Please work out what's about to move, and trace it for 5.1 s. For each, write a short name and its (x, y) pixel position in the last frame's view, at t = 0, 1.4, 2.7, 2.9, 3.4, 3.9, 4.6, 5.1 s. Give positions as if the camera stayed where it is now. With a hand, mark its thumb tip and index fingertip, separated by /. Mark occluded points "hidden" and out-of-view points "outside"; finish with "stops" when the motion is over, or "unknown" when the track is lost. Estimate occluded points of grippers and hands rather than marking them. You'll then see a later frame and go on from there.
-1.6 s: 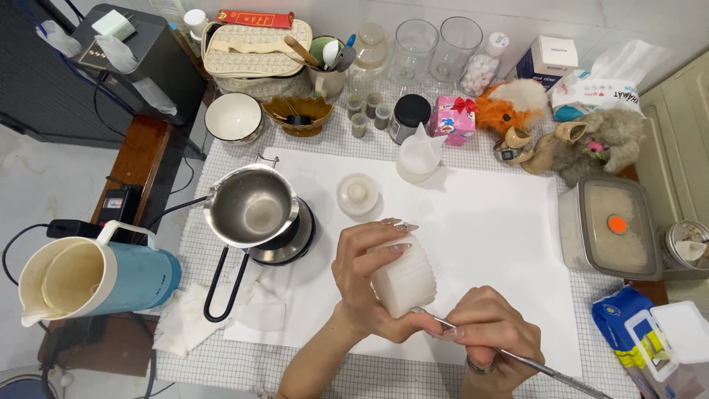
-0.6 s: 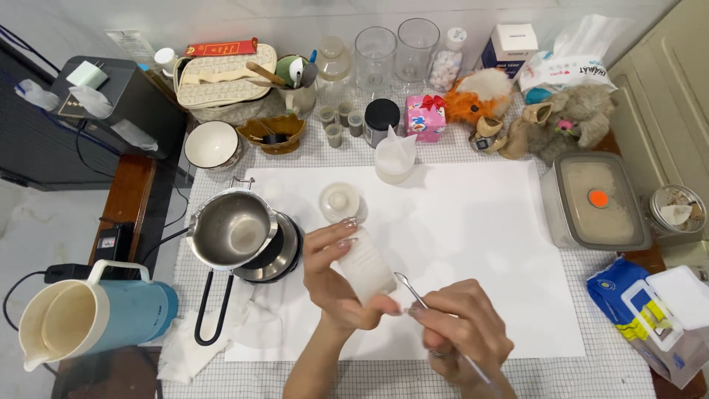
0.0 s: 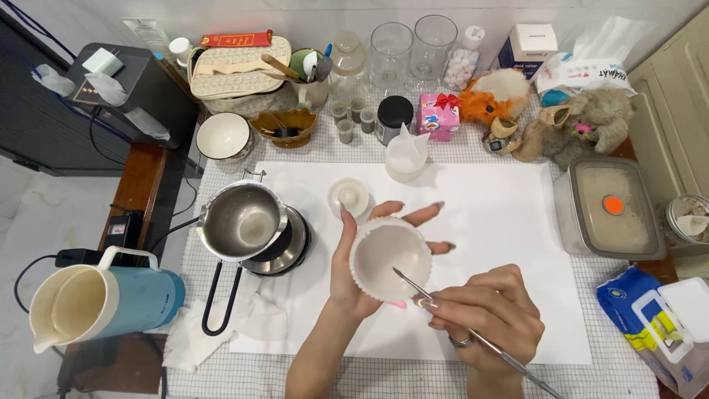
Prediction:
white ribbed round jar: (390, 259) (398, 276) (394, 267) (393, 267) (395, 269) (398, 266) (384, 258) (384, 267)
thin metal carving tool: (480, 337) (553, 301) (495, 358) (493, 360) (481, 369) (485, 364) (513, 353) (497, 361)
left hand: (346, 212)/(399, 208) (437, 310)/(405, 266) (434, 280)/(390, 252) (434, 272)/(384, 251) (433, 282)/(387, 245) (438, 276)/(386, 241) (427, 271)/(368, 229) (424, 273)/(371, 241)
right hand: (434, 313)/(432, 304) (519, 315)/(489, 304) (442, 354)/(440, 324) (449, 352)/(442, 324) (440, 349)/(438, 318) (449, 338)/(447, 317) (441, 334)/(427, 317) (438, 341)/(412, 310)

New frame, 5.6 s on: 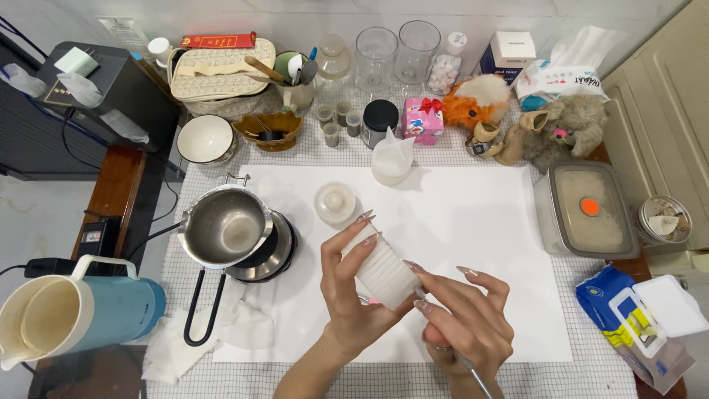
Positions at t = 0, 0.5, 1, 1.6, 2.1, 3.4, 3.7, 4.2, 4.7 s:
white ribbed round jar: (383, 270) (373, 259) (373, 265) (374, 267) (379, 267) (371, 271) (374, 269) (385, 268) (389, 271)
thin metal carving tool: (469, 367) (506, 341) (475, 351) (473, 356) (486, 343) (439, 369) (444, 361) (473, 348) (512, 322)
left hand: (422, 282)/(370, 244) (423, 275)/(360, 225) (424, 279)/(359, 235) (413, 272)/(361, 235) (417, 274)/(366, 237) (401, 268)/(353, 240) (406, 264)/(361, 239) (422, 272)/(374, 244) (434, 286)/(377, 238)
right hand: (431, 335)/(424, 310) (487, 327)/(437, 292) (419, 328)/(415, 305) (422, 311)/(421, 306) (439, 297)/(442, 296) (403, 328)/(402, 316) (413, 316)/(413, 305) (436, 303)/(442, 302) (459, 278)/(457, 281)

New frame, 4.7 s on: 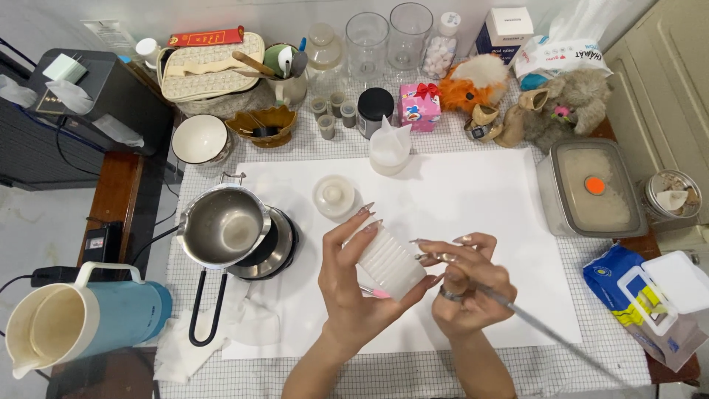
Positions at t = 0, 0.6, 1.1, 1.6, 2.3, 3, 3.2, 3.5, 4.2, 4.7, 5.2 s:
white ribbed round jar: (387, 263) (377, 255) (373, 267) (385, 270) (376, 258) (378, 260) (383, 258) (386, 262) (371, 263) (368, 269) (373, 262)
thin metal carving tool: (515, 308) (526, 332) (472, 354) (516, 333) (475, 345) (523, 319) (524, 326) (521, 325) (500, 334) (463, 354) (454, 352)
left hand: (434, 275)/(372, 230) (427, 274)/(355, 224) (413, 274)/(354, 248) (434, 285)/(365, 245) (420, 277)/(352, 233) (429, 263)/(365, 236) (434, 267)/(376, 244) (441, 265)/(392, 247) (426, 262)/(362, 254) (424, 265)/(358, 265) (426, 258)/(363, 257)
right hand: (459, 266)/(457, 269) (449, 314)/(434, 302) (421, 318)/(420, 309) (454, 290)/(448, 289) (426, 319)/(424, 307) (444, 303)/(434, 284) (448, 300)/(442, 285) (442, 291)/(442, 305) (420, 297)/(420, 312) (410, 318)/(413, 324) (410, 311)/(415, 319)

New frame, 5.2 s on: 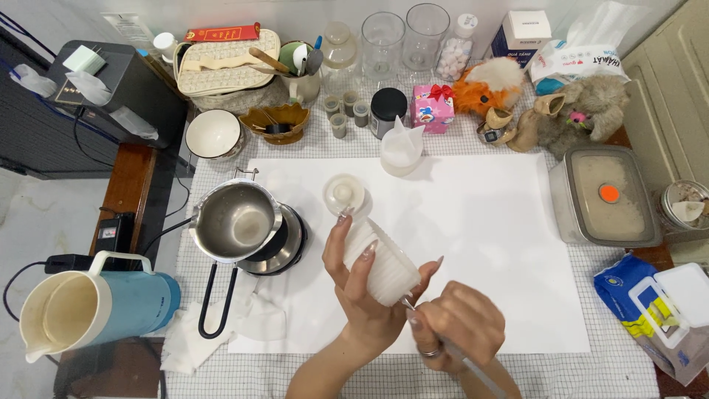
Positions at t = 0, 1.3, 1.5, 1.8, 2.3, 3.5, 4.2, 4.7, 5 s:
white ribbed round jar: (381, 263) (392, 229) (413, 234) (415, 229) (417, 232) (425, 274) (430, 274) (437, 272) (390, 192)
thin metal carving tool: (460, 356) (460, 297) (465, 293) (483, 279) (467, 291) (484, 286) (487, 276) (496, 284) (479, 255)
left hand: (434, 261)/(372, 257) (395, 255)/(373, 185) (386, 248)/(401, 201) (410, 247)/(397, 188) (404, 251)/(389, 182) (441, 314)/(423, 260) (438, 316)/(415, 283) (423, 283)/(412, 292) (379, 210)/(382, 202)
right hand: (417, 313)/(421, 321) (389, 311)/(423, 243) (407, 274)/(437, 252) (453, 243)/(450, 244) (415, 267)/(431, 253) (442, 265)/(442, 228) (438, 278)/(436, 225) (469, 271)/(433, 217) (462, 213)/(465, 166)

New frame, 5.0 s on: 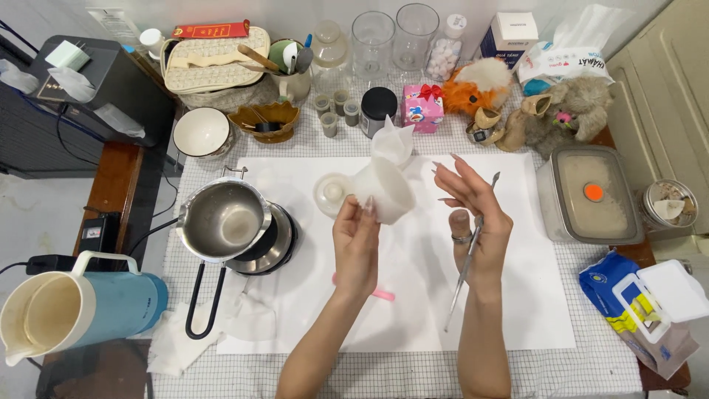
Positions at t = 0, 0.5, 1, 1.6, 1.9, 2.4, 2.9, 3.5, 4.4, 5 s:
white ribbed round jar: (382, 191) (404, 210) (416, 232) (384, 243) (378, 238) (384, 241) (397, 239) (377, 237) (388, 235) (392, 235)
thin metal carving tool: (470, 253) (475, 287) (497, 304) (513, 305) (519, 321) (575, 295) (576, 286) (520, 304) (496, 330) (502, 324)
left hand: (371, 208)/(373, 201) (379, 236)/(396, 213) (416, 290)/(410, 253) (416, 290)/(379, 211) (412, 279)/(367, 204) (421, 277)/(373, 203) (433, 275)/(388, 205) (420, 257)/(355, 205) (427, 258)/(371, 205) (426, 259)/(376, 203)
right hand: (454, 211)/(456, 165) (447, 237)/(425, 232) (462, 251)/(434, 250) (517, 276)/(489, 234) (485, 287)/(465, 269) (530, 286)/(490, 283) (539, 258)/(524, 250) (448, 301)/(450, 291) (428, 293)/(421, 275) (440, 275)/(429, 267)

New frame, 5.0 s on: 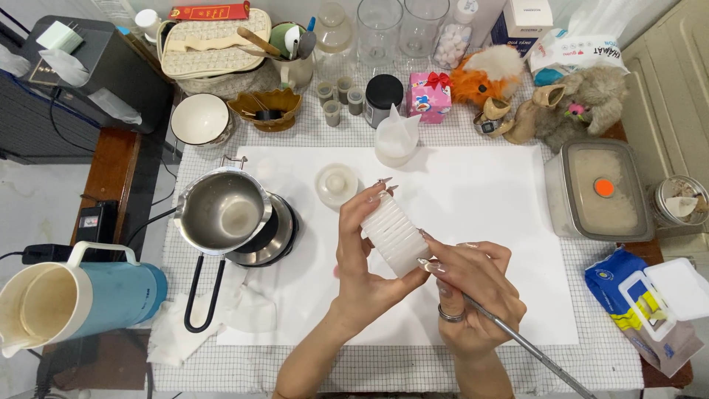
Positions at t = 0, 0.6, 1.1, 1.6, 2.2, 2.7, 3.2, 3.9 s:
white ribbed round jar: (395, 235) (383, 232) (383, 236) (384, 238) (393, 245) (381, 243) (386, 253) (398, 253)
thin metal carving tool: (510, 331) (510, 319) (506, 326) (500, 342) (529, 317) (520, 322) (514, 343) (543, 322)
left hand: (430, 259)/(379, 202) (428, 255)/(368, 197) (425, 255)/(364, 204) (421, 257)/(363, 211) (437, 273)/(375, 211) (431, 267)/(359, 214) (429, 273)/(364, 226) (443, 271)/(380, 228)
right hand: (445, 278)/(434, 269) (440, 304)/(426, 294) (434, 307)/(419, 293) (436, 300)/(410, 292) (475, 283)/(452, 282) (441, 304)/(439, 298) (444, 311)/(439, 304) (479, 283)/(473, 286)

